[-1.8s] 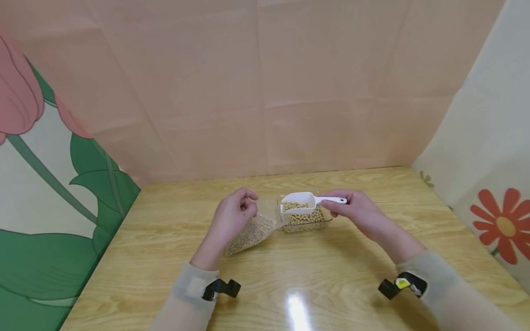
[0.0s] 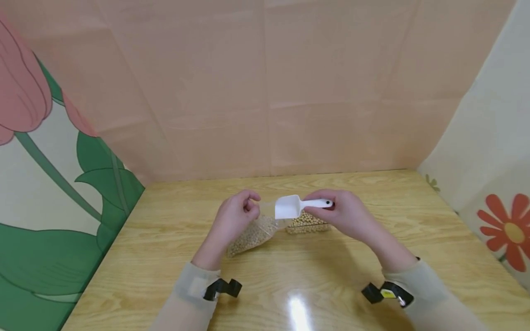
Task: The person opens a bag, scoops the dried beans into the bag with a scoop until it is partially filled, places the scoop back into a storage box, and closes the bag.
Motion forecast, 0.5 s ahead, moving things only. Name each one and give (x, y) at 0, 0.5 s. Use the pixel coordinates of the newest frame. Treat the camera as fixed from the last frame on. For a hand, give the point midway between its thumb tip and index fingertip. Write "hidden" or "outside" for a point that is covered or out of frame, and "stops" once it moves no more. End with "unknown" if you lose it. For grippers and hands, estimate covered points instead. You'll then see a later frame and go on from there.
white plastic scoop: (295, 206) (317, 197)
right hand: (316, 208) (339, 198)

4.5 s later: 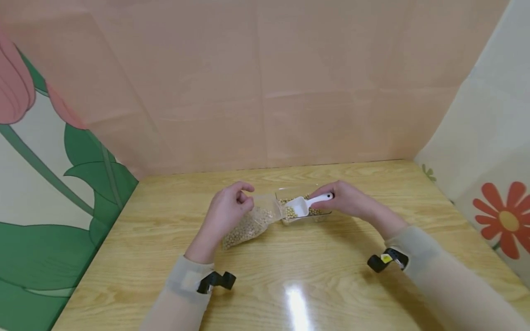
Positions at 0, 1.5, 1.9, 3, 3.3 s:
white plastic scoop: (303, 205) (308, 198) (310, 195) (286, 199) (284, 198)
right hand: (320, 204) (331, 200) (334, 196) (306, 198) (302, 198)

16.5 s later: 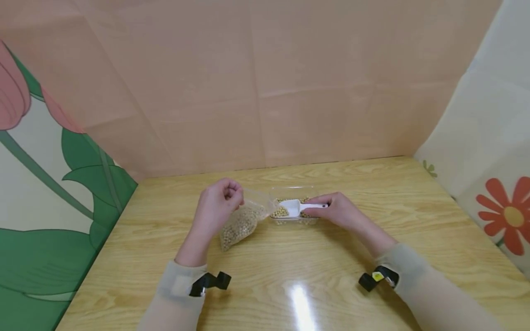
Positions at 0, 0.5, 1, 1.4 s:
white plastic scoop: (295, 208) (296, 206) (301, 199) (303, 192)
right hand: (314, 208) (316, 206) (324, 200) (327, 193)

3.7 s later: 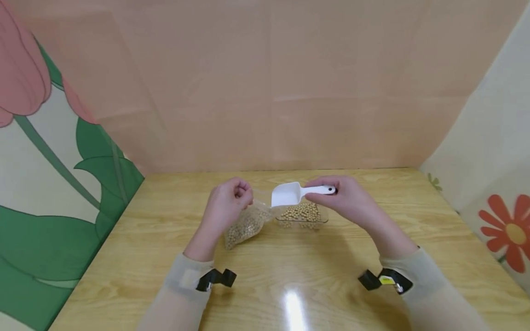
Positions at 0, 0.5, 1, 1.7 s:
white plastic scoop: (294, 193) (311, 191) (321, 199) (322, 198)
right hand: (315, 195) (333, 192) (339, 198) (337, 197)

